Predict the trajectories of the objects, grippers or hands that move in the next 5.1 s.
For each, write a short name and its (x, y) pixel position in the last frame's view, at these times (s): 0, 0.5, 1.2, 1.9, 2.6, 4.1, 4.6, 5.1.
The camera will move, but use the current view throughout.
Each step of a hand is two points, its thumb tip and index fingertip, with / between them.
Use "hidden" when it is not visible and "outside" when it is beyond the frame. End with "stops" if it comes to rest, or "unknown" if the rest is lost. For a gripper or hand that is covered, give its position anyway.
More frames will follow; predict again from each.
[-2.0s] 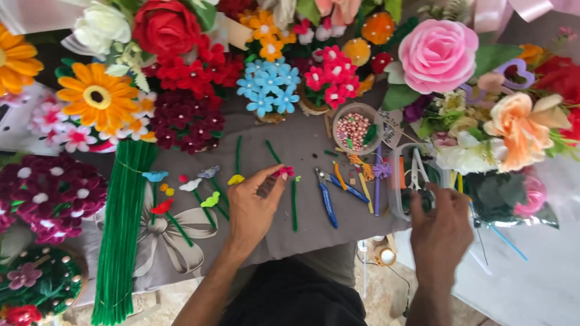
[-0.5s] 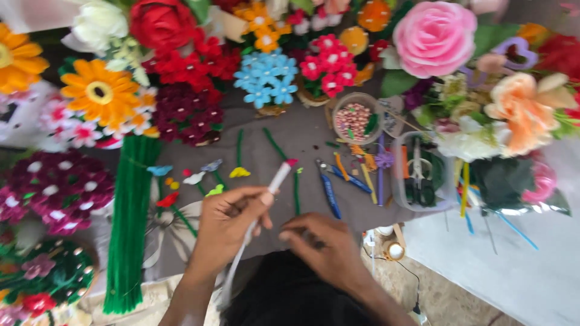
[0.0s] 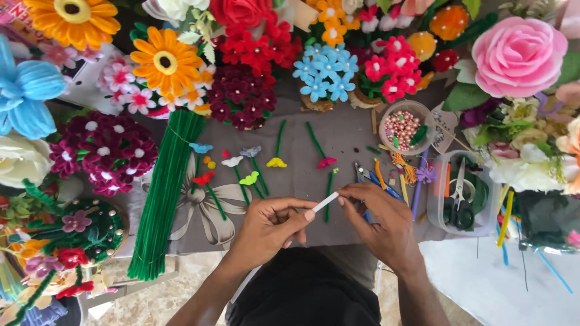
white pipe cleaner: (313, 210) (308, 202) (306, 226) (291, 196) (294, 218) (290, 218) (263, 226) (293, 221)
left hand: (312, 215)/(322, 208) (304, 207)/(313, 203) (325, 189)/(332, 186) (306, 191)/(314, 188) (314, 185)/(319, 186) (311, 183)/(318, 182) (305, 194)/(307, 194) (310, 184)/(320, 179)
right hand: (340, 203)/(339, 194) (331, 196)/(330, 189) (334, 171)/(338, 168) (329, 185)/(326, 190) (325, 168)/(321, 170) (315, 168)/(314, 171) (317, 185)/(314, 187) (315, 165)/(314, 171)

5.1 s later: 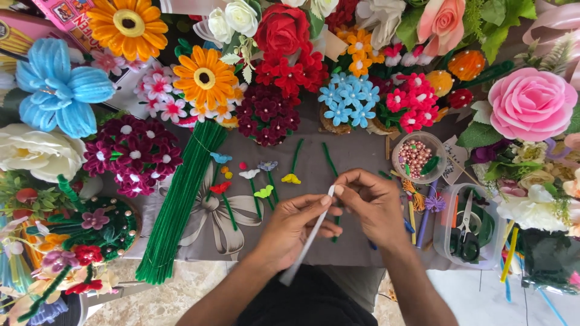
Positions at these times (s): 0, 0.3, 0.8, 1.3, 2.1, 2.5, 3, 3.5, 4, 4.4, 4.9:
white pipe cleaner: (309, 237) (290, 237) (291, 237) (295, 230) (308, 233) (292, 230) (300, 233) (299, 235) (296, 234) (308, 233) (298, 233)
left hand: (327, 203)/(337, 199) (321, 198)/(326, 198) (326, 203)/(330, 203) (318, 195)/(326, 196) (324, 198)/(332, 196) (321, 196)/(327, 196) (326, 198)/(331, 198) (319, 195)/(325, 196) (322, 201)/(328, 202) (328, 196)/(334, 198) (327, 197)/(332, 199)

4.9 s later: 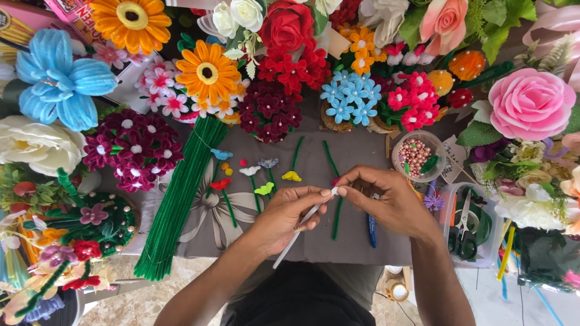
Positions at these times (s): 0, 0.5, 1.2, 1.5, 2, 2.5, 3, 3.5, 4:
white pipe cleaner: (300, 229) (311, 232) (304, 243) (307, 242) (316, 236) (323, 226) (319, 231) (318, 233) (309, 240)
blue-handled wire cutters: (372, 223) (372, 223) (372, 223) (385, 209) (395, 221) (391, 221) (390, 227) (387, 229) (390, 224)
left hand: (329, 194)/(334, 196) (334, 196)/(339, 201) (325, 198)/(332, 197) (331, 199)/(338, 200) (350, 196)/(353, 196) (354, 200)/(356, 200) (356, 204)/(357, 206) (357, 207)/(358, 208) (340, 202)/(341, 204)
right hand: (341, 190)/(336, 192) (338, 187)/(338, 193) (364, 232)/(398, 201) (373, 230)/(404, 205) (383, 243)/(374, 218) (384, 239)/(376, 220) (376, 236)/(375, 232) (377, 236)/(376, 237) (378, 237)/(395, 216)

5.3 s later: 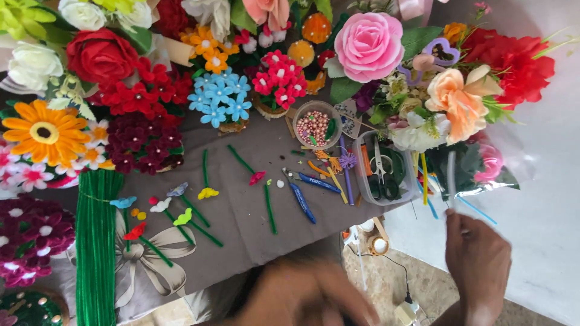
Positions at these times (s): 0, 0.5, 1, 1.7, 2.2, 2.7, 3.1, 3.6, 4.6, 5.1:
white pipe cleaner: (451, 183) (420, 159) (405, 175) stops
small white pipe-cleaner ball: (280, 184) (280, 184) (280, 184) (270, 200) (253, 226) (252, 230) (251, 233) (249, 242) (218, 223) (217, 227)
lime-green pipe-cleaner flower with green stem: (183, 217) (183, 217) (183, 217) (183, 217) (183, 217) (183, 217) (183, 217) (183, 217) (179, 216) (175, 227)
right hand: (450, 211)/(449, 233) (428, 153)/(431, 164) (337, 196)/(337, 186) (265, 204)/(263, 199) (247, 232)/(239, 224) (245, 241)/(238, 230) (245, 242)/(240, 233) (241, 253)/(235, 245) (207, 229)/(205, 225) (206, 234)/(201, 230)

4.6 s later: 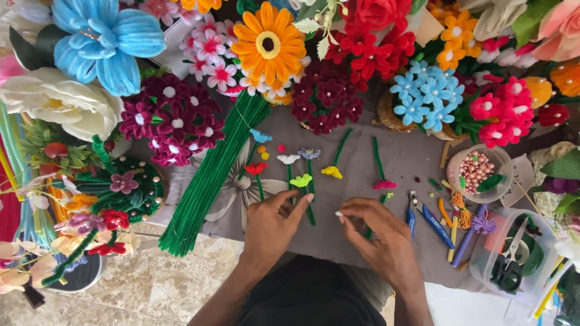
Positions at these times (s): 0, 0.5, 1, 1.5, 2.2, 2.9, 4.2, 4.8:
small white pipe-cleaner ball: (338, 214) (335, 217) (383, 199) (393, 190) (391, 212) (394, 209) hidden hidden
magenta pipe-cleaner flower with green stem: (383, 182) (383, 182) (383, 182) (392, 182) (385, 199) (386, 198) (379, 171) (381, 172)
lime-green pipe-cleaner flower with green stem: (301, 181) (303, 195) (299, 193) (306, 190) stops
left hand: (312, 201)/(302, 194) (306, 211)/(302, 206) (301, 209)/(298, 204) (312, 214)/(304, 206) (388, 215)/(394, 202) (391, 215)/(397, 200) (351, 253)/(355, 245) (340, 231)/(341, 217)
right hand: (341, 221)/(341, 215) (338, 225)/(335, 218) (390, 204)/(388, 199) (397, 195)/(395, 189) (397, 222)/(396, 216) (400, 217)/(405, 213) (382, 184)/(392, 173) (351, 185)/(350, 175)

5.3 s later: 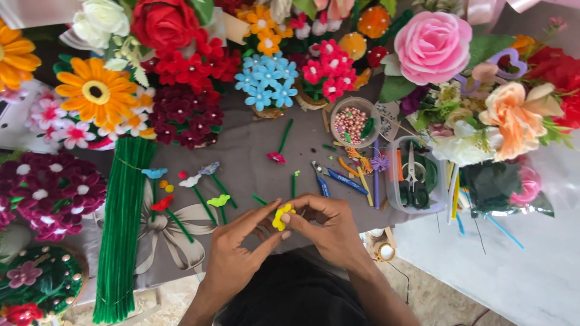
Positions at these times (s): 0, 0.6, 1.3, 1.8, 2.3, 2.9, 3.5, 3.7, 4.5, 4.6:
yellow pipe-cleaner flower with green stem: (283, 216) (310, 224) (312, 222) (314, 217) (330, 219) (326, 220) (279, 233) (275, 233) (260, 200) (258, 196)
left hand: (287, 233)/(282, 198) (305, 229)/(310, 216) (316, 232)/(319, 220) (318, 229)/(321, 220) (333, 228)/(336, 222) (325, 228)/(324, 220) (278, 238)/(276, 221) (272, 236)/(268, 217) (260, 210)/(254, 183) (263, 207)/(252, 184)
right hand: (283, 216)/(278, 213) (313, 221)/(309, 223) (317, 234)/(318, 228) (324, 238)/(316, 233) (330, 241)/(325, 233) (382, 229)/(381, 217) (305, 226)/(303, 211) (296, 219)/(295, 207) (266, 199)/(257, 191) (268, 196)/(259, 188)

